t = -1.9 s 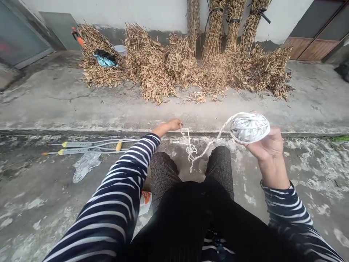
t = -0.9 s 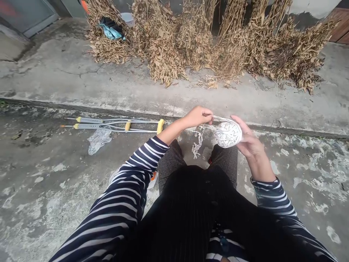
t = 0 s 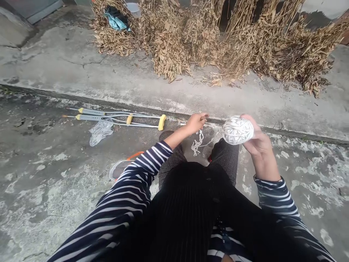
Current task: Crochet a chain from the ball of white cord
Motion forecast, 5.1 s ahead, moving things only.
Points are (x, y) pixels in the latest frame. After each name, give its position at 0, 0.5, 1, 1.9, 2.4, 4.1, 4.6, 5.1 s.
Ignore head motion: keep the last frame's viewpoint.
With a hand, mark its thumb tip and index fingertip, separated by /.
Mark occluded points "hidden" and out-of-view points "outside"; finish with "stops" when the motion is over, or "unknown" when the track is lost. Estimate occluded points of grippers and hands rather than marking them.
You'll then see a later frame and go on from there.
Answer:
ball of white cord: (238, 130) (238, 132) (246, 120) (246, 104) (242, 102) (284, 76) (311, 82) outside
left hand: (206, 124)/(210, 120) (216, 127)/(215, 129) (208, 131)/(205, 134) (209, 126)/(212, 122) (234, 109)/(234, 109) (199, 127)/(198, 131) (189, 99)/(188, 102) (208, 95)/(209, 97)
right hand: (244, 136)/(239, 119) (247, 133)/(241, 120) (252, 125)/(251, 111) (244, 111)/(255, 95) (243, 110)/(249, 92) (285, 81)/(309, 58) unknown

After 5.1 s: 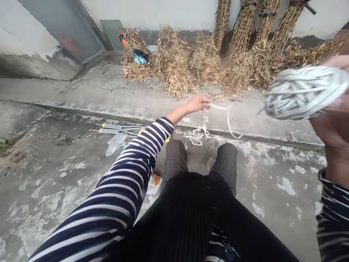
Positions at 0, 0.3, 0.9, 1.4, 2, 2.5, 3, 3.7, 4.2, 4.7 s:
ball of white cord: (305, 92) (237, 100) (216, 98) (227, 111) (232, 126) (244, 132) (226, 147) (221, 149) (231, 142) (231, 150)
left hand: (207, 107)/(209, 109) (212, 126)/(215, 125) (215, 129)/(216, 129) (197, 134)/(199, 140) (225, 132)/(226, 129) (215, 121)/(217, 121) (203, 119)/(207, 120) (196, 133)/(199, 135) (223, 119)/(229, 117) (225, 140)/(227, 140)
right hand: (308, 95)/(311, 69) (242, 99)/(239, 88) (216, 97)/(220, 92) (230, 111)/(232, 106) (238, 126)/(236, 118) (253, 134)/(244, 122) (234, 154)/(223, 133) (226, 156)/(222, 140) (236, 147)/(234, 133) (236, 156)/(232, 140)

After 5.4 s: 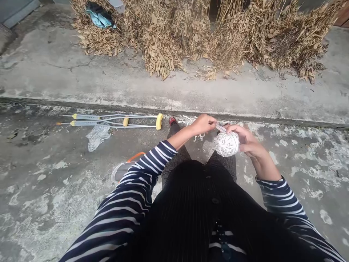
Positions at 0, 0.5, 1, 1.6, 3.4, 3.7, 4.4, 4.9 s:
ball of white cord: (226, 143) (228, 146) (246, 138) (280, 136) outside outside (348, 118) (347, 117)
left hand: (213, 127)/(213, 130) (208, 126)/(207, 128) (208, 121)/(210, 122) (202, 122)/(204, 125) unknown
right hand: (234, 150)/(227, 134) (235, 154)/(228, 137) (254, 146)/(249, 127) (311, 148)/(276, 119) outside outside outside outside

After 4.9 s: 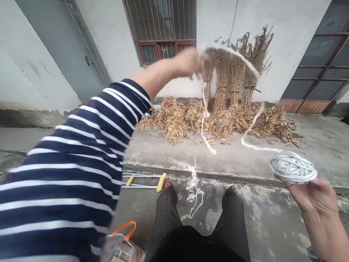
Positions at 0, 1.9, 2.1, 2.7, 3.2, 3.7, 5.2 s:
ball of white cord: (293, 167) (216, 174) (235, 164) (249, 141) (233, 135) (237, 137) (227, 142)
left hand: (200, 66)/(209, 64) (188, 77)/(201, 71) (187, 93)/(197, 90) (209, 158)/(212, 153) (224, 149)/(223, 147) (207, 151)/(207, 157) (209, 161)/(208, 165)
right hand: (303, 174)/(295, 157) (221, 177)/(217, 167) (238, 168)/(234, 157) (256, 144)/(245, 130) (240, 137)/(230, 127) (244, 139)/(233, 128) (231, 146)/(231, 133)

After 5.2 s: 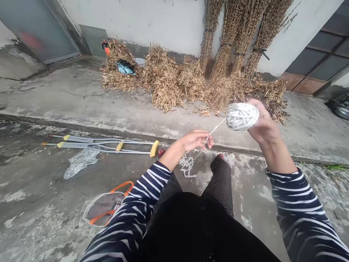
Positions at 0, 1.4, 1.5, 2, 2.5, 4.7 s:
ball of white cord: (242, 116) (234, 107) (237, 100) (228, 116) (217, 142) (238, 94)
left hand: (213, 135)/(210, 139) (217, 136)/(220, 139) (218, 139)/(216, 143) (214, 129)/(210, 134) (212, 131)/(207, 135) (224, 109)/(227, 108)
right hand: (248, 122)/(247, 106) (227, 119)/(234, 98) (231, 111)/(239, 91) (225, 124)/(226, 112) (219, 149)/(212, 133) (242, 98)/(238, 82)

